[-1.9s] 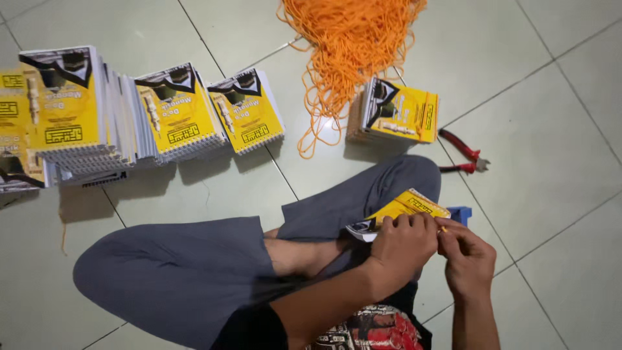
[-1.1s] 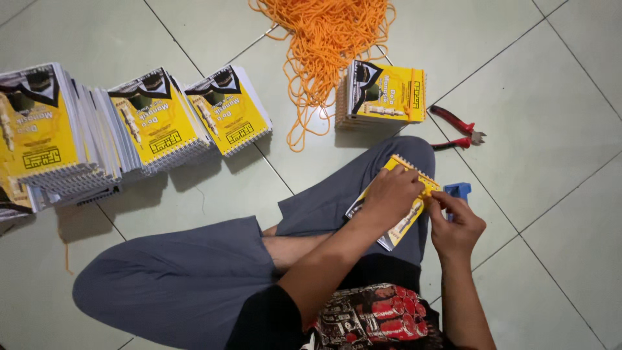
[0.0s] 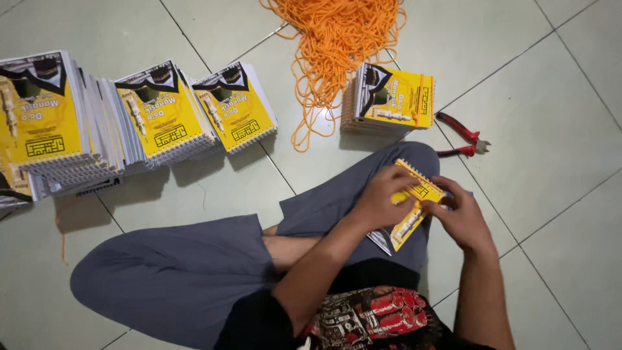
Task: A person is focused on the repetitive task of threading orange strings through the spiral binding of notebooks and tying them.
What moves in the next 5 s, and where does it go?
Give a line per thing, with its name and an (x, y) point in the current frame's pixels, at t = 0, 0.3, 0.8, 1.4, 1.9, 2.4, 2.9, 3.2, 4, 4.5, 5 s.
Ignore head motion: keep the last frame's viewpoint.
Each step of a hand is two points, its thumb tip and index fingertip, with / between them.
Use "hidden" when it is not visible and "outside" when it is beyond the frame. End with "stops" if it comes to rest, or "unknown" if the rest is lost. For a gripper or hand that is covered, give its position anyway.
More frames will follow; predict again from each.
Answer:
yellow spiral notebook tied with orange string: (401, 206) (387, 201) (408, 91) (401, 89) stops
yellow spiral notebook: (233, 107) (233, 107) (233, 107) (233, 107) (233, 107) (233, 107) (233, 107) (233, 107) (235, 108) (233, 171) (264, 218)
orange string: hidden hidden hidden (305, 131) (304, 197) (364, 208) (350, 229) (319, 198) (354, 194) (360, 176) (321, 189)
left hand: (415, 205)/(420, 189) (315, 195)/(308, 189) (321, 206)/(312, 201) (315, 158)/(310, 156) (298, 206)/(293, 210) (217, 213)/(198, 229) (292, 232)/(277, 236) (295, 178)/(300, 183) (254, 142)/(260, 132) (201, 159)/(205, 148) (237, 176)/(261, 170)
right hand: (421, 212)/(433, 185) (421, 211)/(419, 198) (442, 111)/(449, 103) (465, 126)/(461, 128) (321, 204)/(325, 212) (545, 238)/(560, 229) (410, 210)/(417, 175) (313, 185)/(301, 180) (349, 159)/(347, 151) (365, 147)/(366, 137) (311, 180)/(318, 168)

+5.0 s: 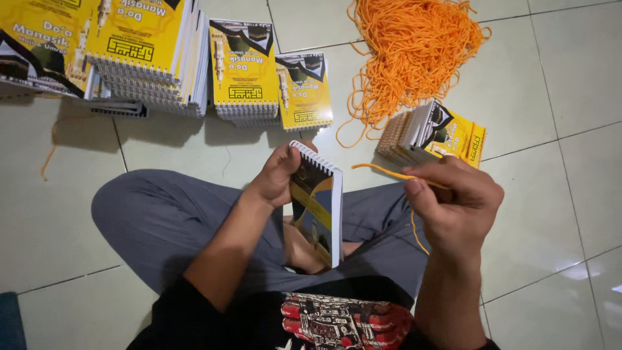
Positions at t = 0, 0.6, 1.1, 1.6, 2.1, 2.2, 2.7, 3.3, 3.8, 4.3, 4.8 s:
yellow spiral notebook: (316, 204) (314, 205) (318, 204) (321, 200) (326, 193) (327, 191) (335, 177) (369, 145) (364, 155) stops
orange string: (412, 194) (372, 182) (373, 202) (356, 179) (334, 164) (334, 164) (337, 172) (341, 180) (374, 206) (388, 222) (376, 193)
left hand: (297, 157)/(316, 159) (297, 152)/(317, 164) (301, 156)/(320, 167) (305, 155)/(322, 165) (317, 167)/(324, 165) (319, 167)/(326, 164) (320, 158)/(342, 171) (190, 280)/(224, 309) (349, 212)/(358, 216) (336, 189)/(343, 192) (354, 181)/(368, 173)
right hand: (409, 183)/(413, 175) (374, 192)/(380, 186) (375, 208)/(376, 210) (355, 187)/(355, 175) (313, 235)/(351, 147) (312, 235)/(355, 144) (344, 196)/(347, 180) (370, 162)/(374, 154) (382, 232)/(387, 241) (454, 255)/(451, 267) (402, 191)/(400, 187)

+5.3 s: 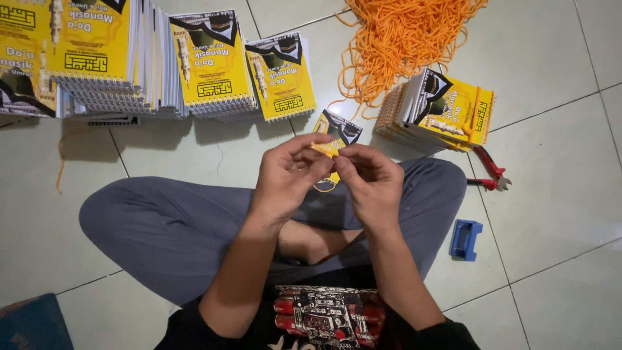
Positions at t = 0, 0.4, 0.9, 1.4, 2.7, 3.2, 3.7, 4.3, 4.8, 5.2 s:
orange string: (328, 160) (327, 161) (335, 176) (334, 199) (328, 199) (333, 189) (345, 184) (335, 188) stops
left hand: (335, 167)/(330, 144) (336, 164)/(337, 165) (340, 186)/(336, 187) (336, 210)/(335, 215) (345, 211)/(347, 205) (346, 198)/(345, 190) (344, 190)/(352, 184) (333, 187)/(338, 184) (332, 187)/(338, 182) (336, 193)/(341, 189)
right hand: (338, 166)/(343, 155) (334, 168)/(338, 159) (341, 186)/(339, 163) (343, 206)/(338, 203) (351, 200)/(346, 200) (348, 194)/(348, 193) (349, 198)/(357, 183) (342, 194)/(342, 190) (335, 192)/(339, 190) (343, 194)/(347, 197)

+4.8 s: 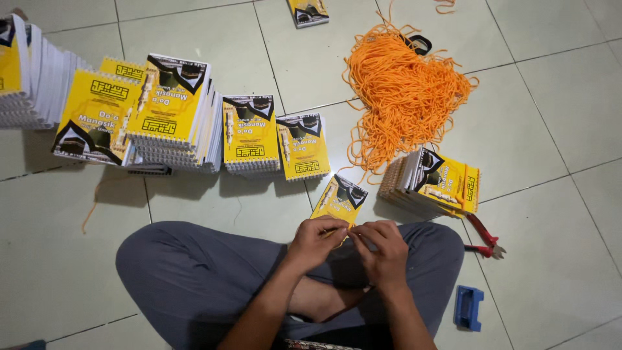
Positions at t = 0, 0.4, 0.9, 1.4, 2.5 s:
left hand: (346, 236)/(351, 232) (350, 241)/(354, 238) (356, 244)/(362, 241) (362, 242)/(360, 240) (359, 238)/(331, 246)
right hand: (351, 238)/(354, 236) (356, 242)/(359, 246) (364, 242)/(366, 248) (364, 242)/(363, 243) (369, 240)/(369, 244)

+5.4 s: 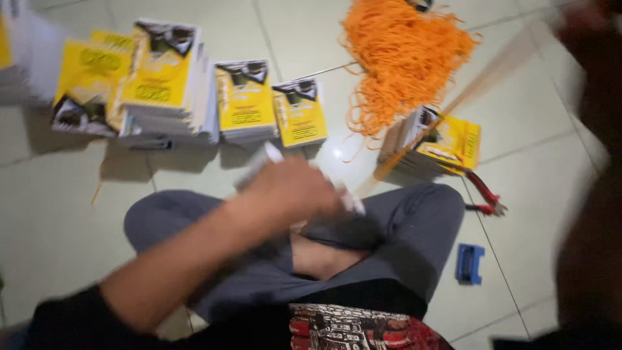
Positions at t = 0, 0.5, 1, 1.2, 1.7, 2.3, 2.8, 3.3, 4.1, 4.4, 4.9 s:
yellow spiral notebook: (296, 180) (305, 121) (407, 208) (410, 222) (410, 227) (411, 223) (407, 226) (409, 227) (415, 231) (414, 231) (437, 219)
orange string: hidden (356, 162) (434, 212) (442, 229) (430, 225) (430, 216) (433, 225) (437, 225) (435, 225) (436, 226) (460, 208)
left hand: (346, 206)/(316, 208) (308, 121)/(289, 103) (425, 213)/(426, 213) (436, 233)/(436, 226) (420, 251)/(428, 241) (427, 242)/(448, 222) (428, 228)/(435, 227) (430, 232)/(437, 226) (436, 231)/(439, 232) (420, 238)/(428, 221) (345, 224)/(337, 205)

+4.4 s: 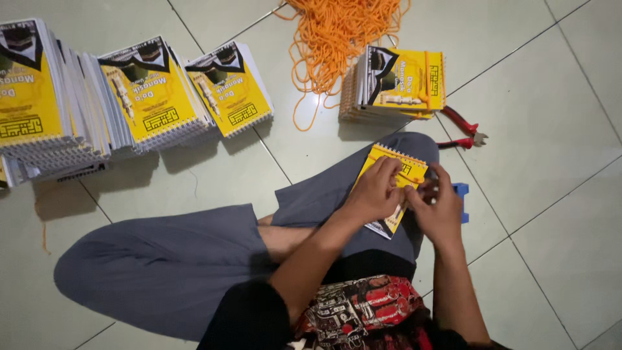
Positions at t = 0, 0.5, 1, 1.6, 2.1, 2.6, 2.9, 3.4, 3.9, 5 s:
yellow spiral notebook: (389, 190) (410, 172) (417, 75) (417, 73) (417, 73) (417, 73) (417, 73) (446, 64) hidden (407, 87)
orange string: (410, 179) (433, 155) (442, 79) (442, 78) (442, 78) (442, 78) (442, 78) (481, 55) hidden hidden
orange string: hidden hidden hidden (310, 115) (295, 188) (355, 242) (295, 261) (286, 250) (289, 245) (335, 224)
left hand: (397, 195)/(401, 175) (316, 199)/(303, 180) (314, 193)/(307, 185) (320, 146)/(315, 148) (302, 233)/(296, 237) (206, 293)/(202, 306) (233, 265)/(226, 272) (237, 237)/(228, 246) (241, 235)/(233, 243) (340, 139)/(320, 115)
right hand: (409, 193)/(435, 172) (451, 176)/(456, 158) (439, 106)/(462, 99) (435, 145)/(442, 141) (322, 234)/(335, 233) (556, 192)/(564, 193) (487, 125)/(489, 121) (484, 76)/(498, 71) unknown

